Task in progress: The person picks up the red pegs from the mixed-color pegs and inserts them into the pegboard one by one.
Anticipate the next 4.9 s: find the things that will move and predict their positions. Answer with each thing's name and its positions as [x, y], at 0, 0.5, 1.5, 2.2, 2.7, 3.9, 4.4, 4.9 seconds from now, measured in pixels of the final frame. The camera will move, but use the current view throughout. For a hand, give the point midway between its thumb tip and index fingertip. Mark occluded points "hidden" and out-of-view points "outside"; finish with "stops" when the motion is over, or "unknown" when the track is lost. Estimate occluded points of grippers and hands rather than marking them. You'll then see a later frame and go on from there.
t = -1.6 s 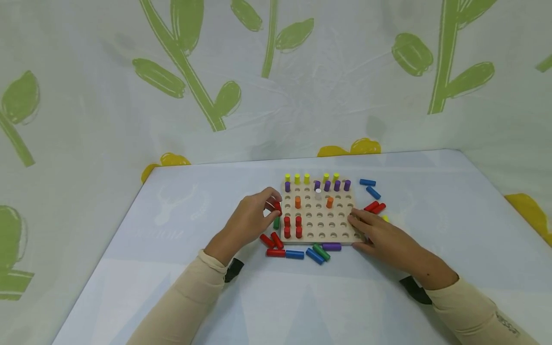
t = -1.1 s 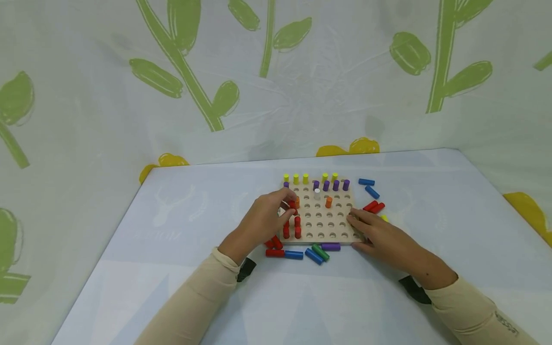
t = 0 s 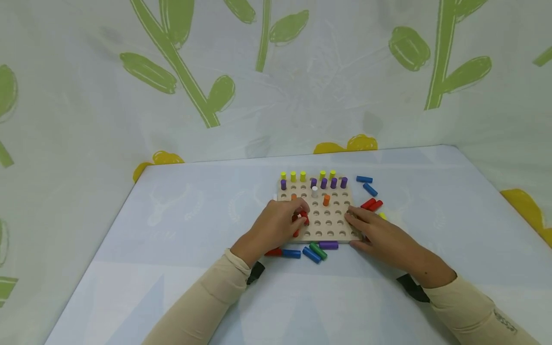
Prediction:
left hand: [306, 218] [306, 219] [307, 219] [307, 219] [308, 220] [294, 203] [280, 200] [262, 223]

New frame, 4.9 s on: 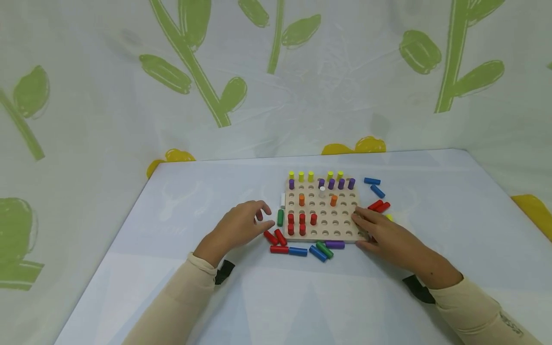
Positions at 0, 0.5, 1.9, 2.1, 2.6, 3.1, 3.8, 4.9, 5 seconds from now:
red peg: [271, 238] [271, 238] [269, 236] [270, 236] [270, 232] [272, 228] [282, 217] [311, 226] [312, 227]
left hand: [271, 221] [269, 235] [269, 240] [269, 239] [271, 237] [273, 231] [284, 218] [314, 230] [314, 231]

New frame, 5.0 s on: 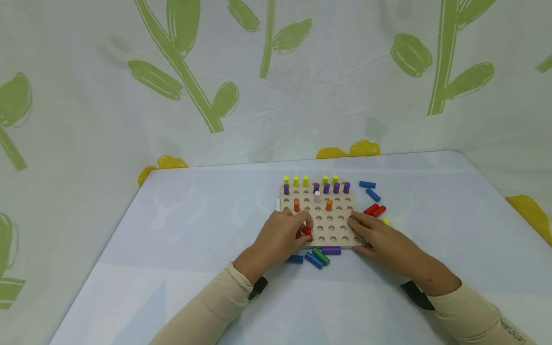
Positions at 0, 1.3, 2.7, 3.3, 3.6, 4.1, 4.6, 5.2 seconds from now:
left hand: [310, 236] [308, 231] [275, 242] [277, 245] [276, 245] [274, 245] stops

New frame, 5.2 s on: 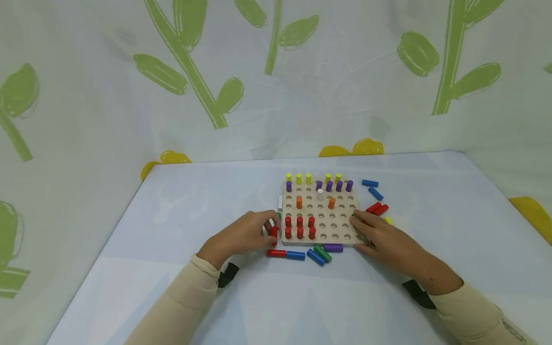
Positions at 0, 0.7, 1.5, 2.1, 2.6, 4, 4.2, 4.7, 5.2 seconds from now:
red peg: [274, 234] [282, 209] [310, 208] [320, 214] [321, 220] stops
left hand: [276, 238] [285, 213] [312, 209] [322, 214] [323, 218] [325, 222] [326, 222] [308, 218] [284, 238]

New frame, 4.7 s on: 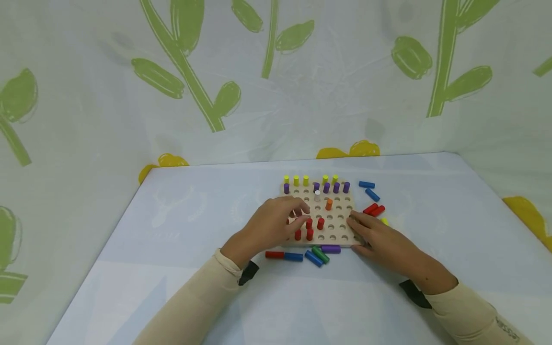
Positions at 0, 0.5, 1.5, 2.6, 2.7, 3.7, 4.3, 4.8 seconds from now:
red peg: [274, 255] [274, 255] [274, 255] [276, 255] [275, 254] [308, 218] [318, 227] [320, 231]
left hand: [306, 219] [282, 240] [281, 261] [280, 260] [280, 258] [313, 225] [320, 228] [322, 234]

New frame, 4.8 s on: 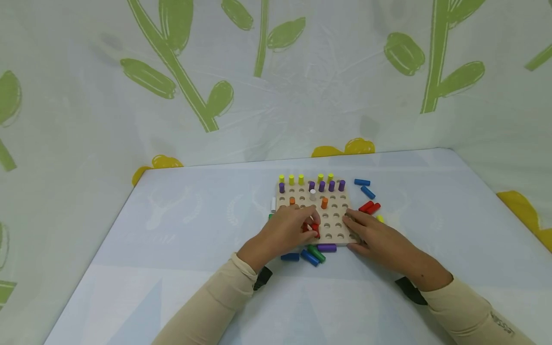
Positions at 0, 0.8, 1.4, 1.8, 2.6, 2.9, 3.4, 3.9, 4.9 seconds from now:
left hand: [317, 233] [318, 235] [320, 236] [314, 222] [279, 225] stops
right hand: [345, 235] [345, 235] [345, 235] [344, 235] [344, 234] [346, 234] [368, 214] [361, 214] [357, 211]

